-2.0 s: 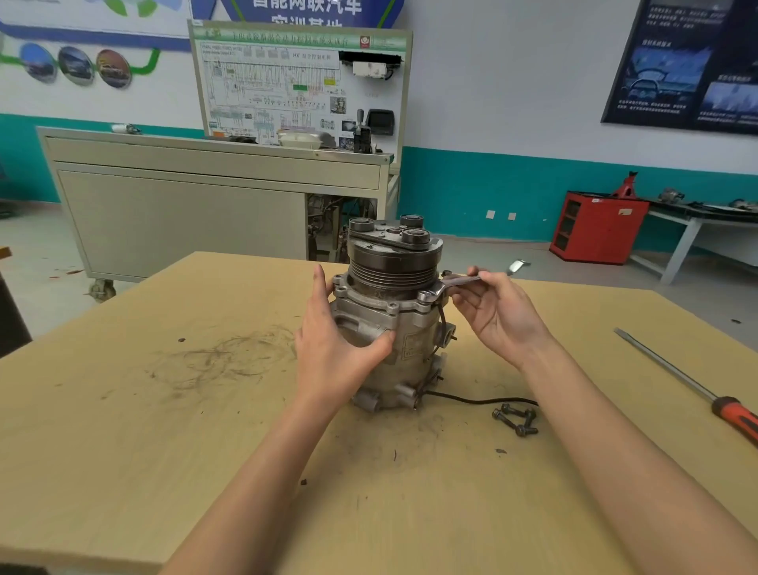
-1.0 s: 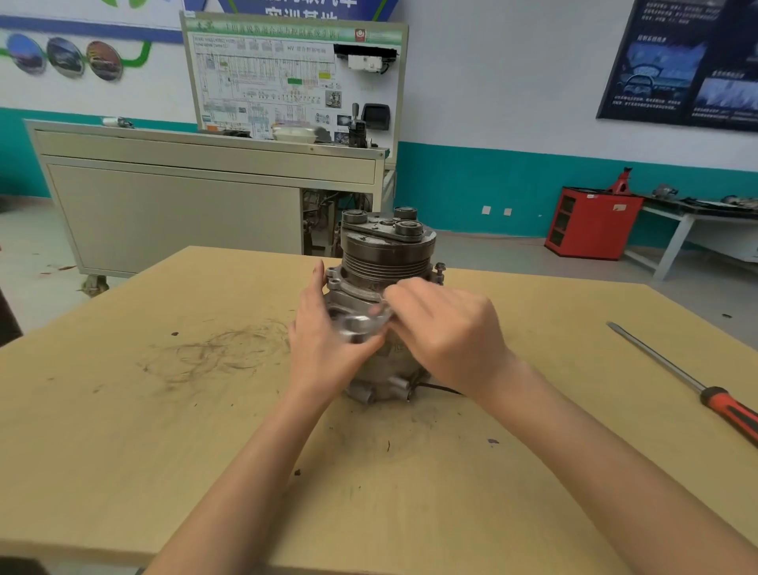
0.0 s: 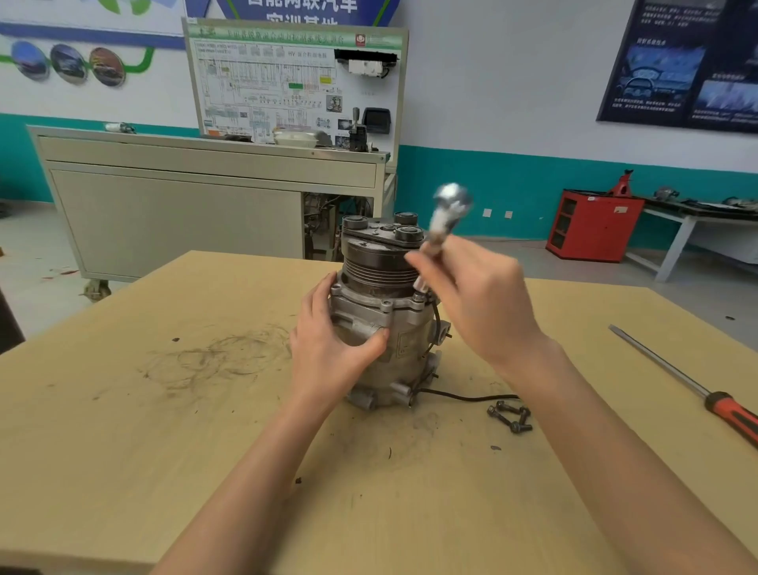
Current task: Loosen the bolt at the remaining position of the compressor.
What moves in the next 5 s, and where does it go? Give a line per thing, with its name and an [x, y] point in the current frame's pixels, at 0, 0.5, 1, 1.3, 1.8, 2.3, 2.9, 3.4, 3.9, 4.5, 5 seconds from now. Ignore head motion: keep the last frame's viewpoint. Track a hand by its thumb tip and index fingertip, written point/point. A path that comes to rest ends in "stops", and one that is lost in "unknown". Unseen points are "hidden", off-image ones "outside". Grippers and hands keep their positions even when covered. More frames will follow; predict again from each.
silver double-ended ring wrench: [435, 243] [377, 316] [466, 271] [513, 234] [359, 287] [509, 283] [513, 221] [362, 294] [501, 285] [502, 229] [349, 324]
right hand: [412, 252]/[424, 258] [384, 291]/[395, 301] [462, 266]/[465, 263] [495, 222]/[478, 239] [370, 280]/[383, 294] [479, 272]/[466, 273] [499, 208]/[483, 226] [376, 280]/[386, 291] [481, 275]/[472, 272] [478, 222]/[469, 239] [373, 295]/[371, 313]

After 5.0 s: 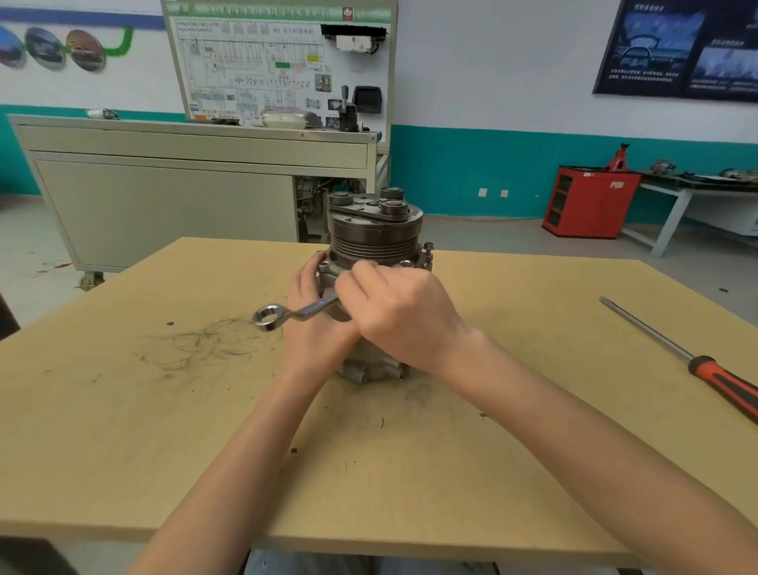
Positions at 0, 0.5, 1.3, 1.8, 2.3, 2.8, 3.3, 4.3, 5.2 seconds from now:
silver double-ended ring wrench: [336, 298] [455, 243] [357, 250] [462, 282] [457, 225] [356, 232] [315, 284] [496, 255] [354, 256]
left hand: [371, 296]/[337, 253] [376, 302]/[328, 249] [378, 301]/[328, 257] [376, 302]/[328, 251] [377, 303]/[328, 250] [377, 302]/[327, 252] [358, 287]/[340, 260] [377, 302]/[327, 250] [378, 302]/[328, 258]
right hand: [358, 268]/[358, 286] [455, 235]/[452, 233] [353, 244]/[373, 251] [424, 258]/[409, 263] [454, 208]/[441, 215] [353, 242]/[375, 242] [336, 276]/[335, 287] [472, 244]/[449, 247] [361, 247]/[376, 252]

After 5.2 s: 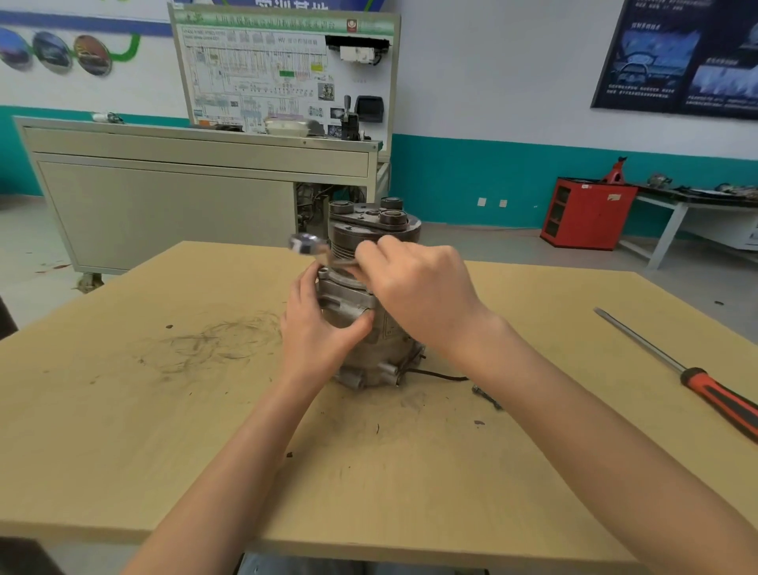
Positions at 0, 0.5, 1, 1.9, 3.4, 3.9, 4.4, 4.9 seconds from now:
silver double-ended ring wrench: [353, 263] [490, 267] [465, 227] [350, 280] [325, 300] [470, 249] [480, 190] [326, 286]
left hand: [376, 309]/[327, 264] [374, 309]/[327, 256] [374, 308]/[327, 257] [373, 308]/[330, 266] [370, 302]/[338, 263] [373, 308]/[326, 257] [374, 308]/[327, 257] [375, 304]/[344, 275]
right hand: [359, 255]/[374, 260] [468, 255]/[447, 258] [462, 216]/[447, 228] [362, 261]/[367, 271] [349, 266]/[344, 282] [459, 242]/[450, 238] [458, 180]/[453, 201] [337, 255]/[347, 275]

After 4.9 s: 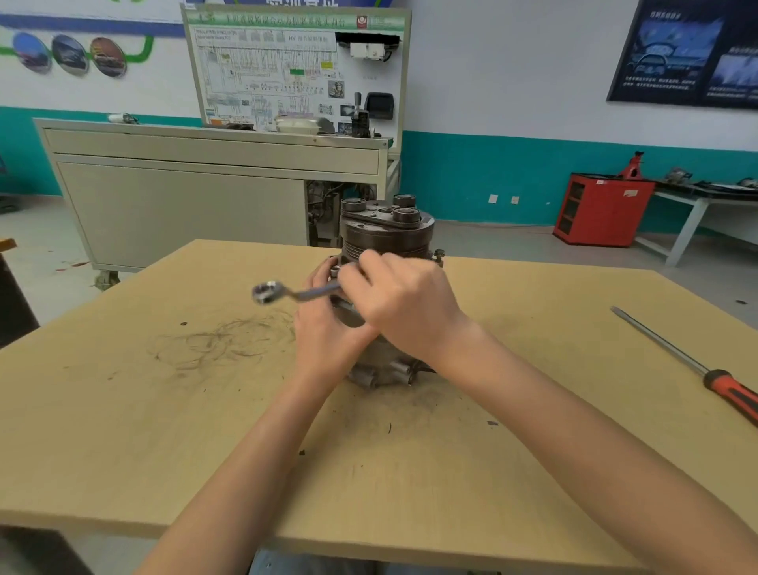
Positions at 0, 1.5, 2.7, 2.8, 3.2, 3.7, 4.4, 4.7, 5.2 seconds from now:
silver double-ended ring wrench: [340, 285] [354, 270] [450, 251] [432, 258] [489, 247] [437, 292] [497, 206] [425, 203] [354, 285]
left hand: [388, 303]/[356, 273] [388, 306]/[342, 268] [387, 306]/[338, 254] [385, 306]/[338, 254] [389, 306]/[338, 254] [388, 306]/[339, 254] [387, 306]/[339, 255] [387, 308]/[339, 255] [388, 306]/[356, 267]
right hand: [351, 253]/[360, 273] [369, 250]/[374, 262] [422, 238]/[430, 241] [405, 249]/[419, 251] [458, 234]/[449, 242] [407, 284]/[417, 272] [497, 191]/[480, 206] [403, 212]/[418, 216] [378, 259]/[374, 271]

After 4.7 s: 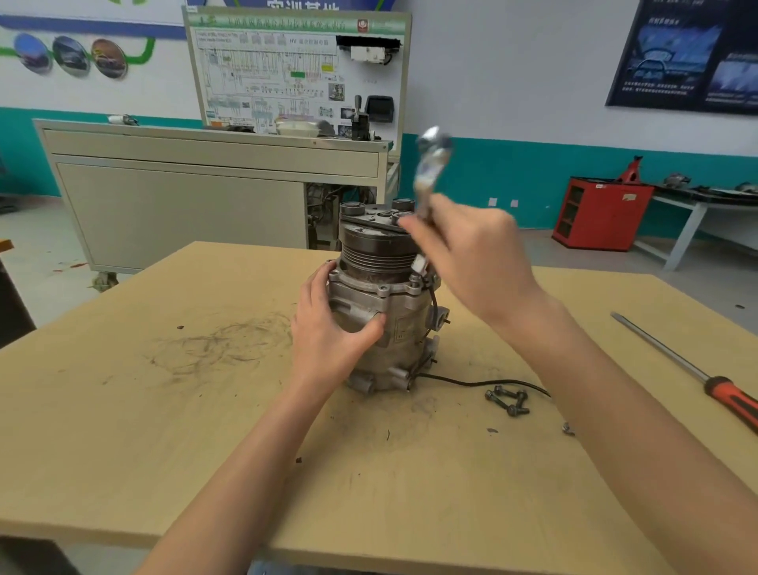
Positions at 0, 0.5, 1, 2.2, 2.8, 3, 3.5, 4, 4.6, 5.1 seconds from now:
silver double-ended ring wrench: [424, 209] [352, 291] [496, 278] [511, 274] [458, 228] [396, 274] [487, 250] [494, 199] [332, 282] [322, 288]
left hand: [385, 313]/[337, 260] [387, 312]/[354, 272] [384, 313]/[336, 259] [385, 312]/[337, 260] [385, 312]/[336, 259] [384, 312]/[338, 262] [385, 312]/[337, 259] [385, 313]/[337, 258] [385, 308]/[346, 270] [375, 297]/[355, 273]
right hand: [403, 217]/[418, 222] [377, 264]/[372, 277] [486, 260]/[466, 273] [486, 258]/[470, 260] [428, 234]/[429, 237] [391, 265]/[404, 267] [477, 242]/[467, 244] [467, 193]/[462, 214] [358, 269]/[355, 277] [344, 274]/[340, 285]

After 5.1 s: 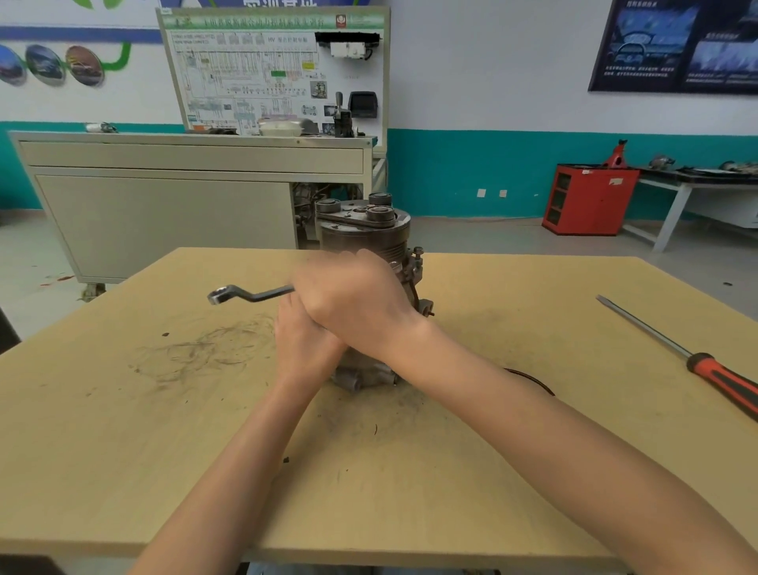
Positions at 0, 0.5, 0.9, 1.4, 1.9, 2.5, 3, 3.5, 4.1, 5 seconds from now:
silver double-ended ring wrench: [300, 287] [373, 316] [466, 247] [409, 201] [342, 295] [437, 232] [421, 266] [411, 246] [313, 246] [373, 290]
left hand: [354, 293]/[336, 270] [368, 305]/[318, 258] stops
right hand: [320, 272]/[318, 283] [367, 287]/[372, 285] [459, 241]/[444, 243] [391, 208]/[400, 219] [359, 270]/[363, 279] [437, 223]/[431, 220] [378, 270]/[396, 263] [389, 252]/[385, 249] [320, 243]/[316, 238] [367, 276]/[365, 266]

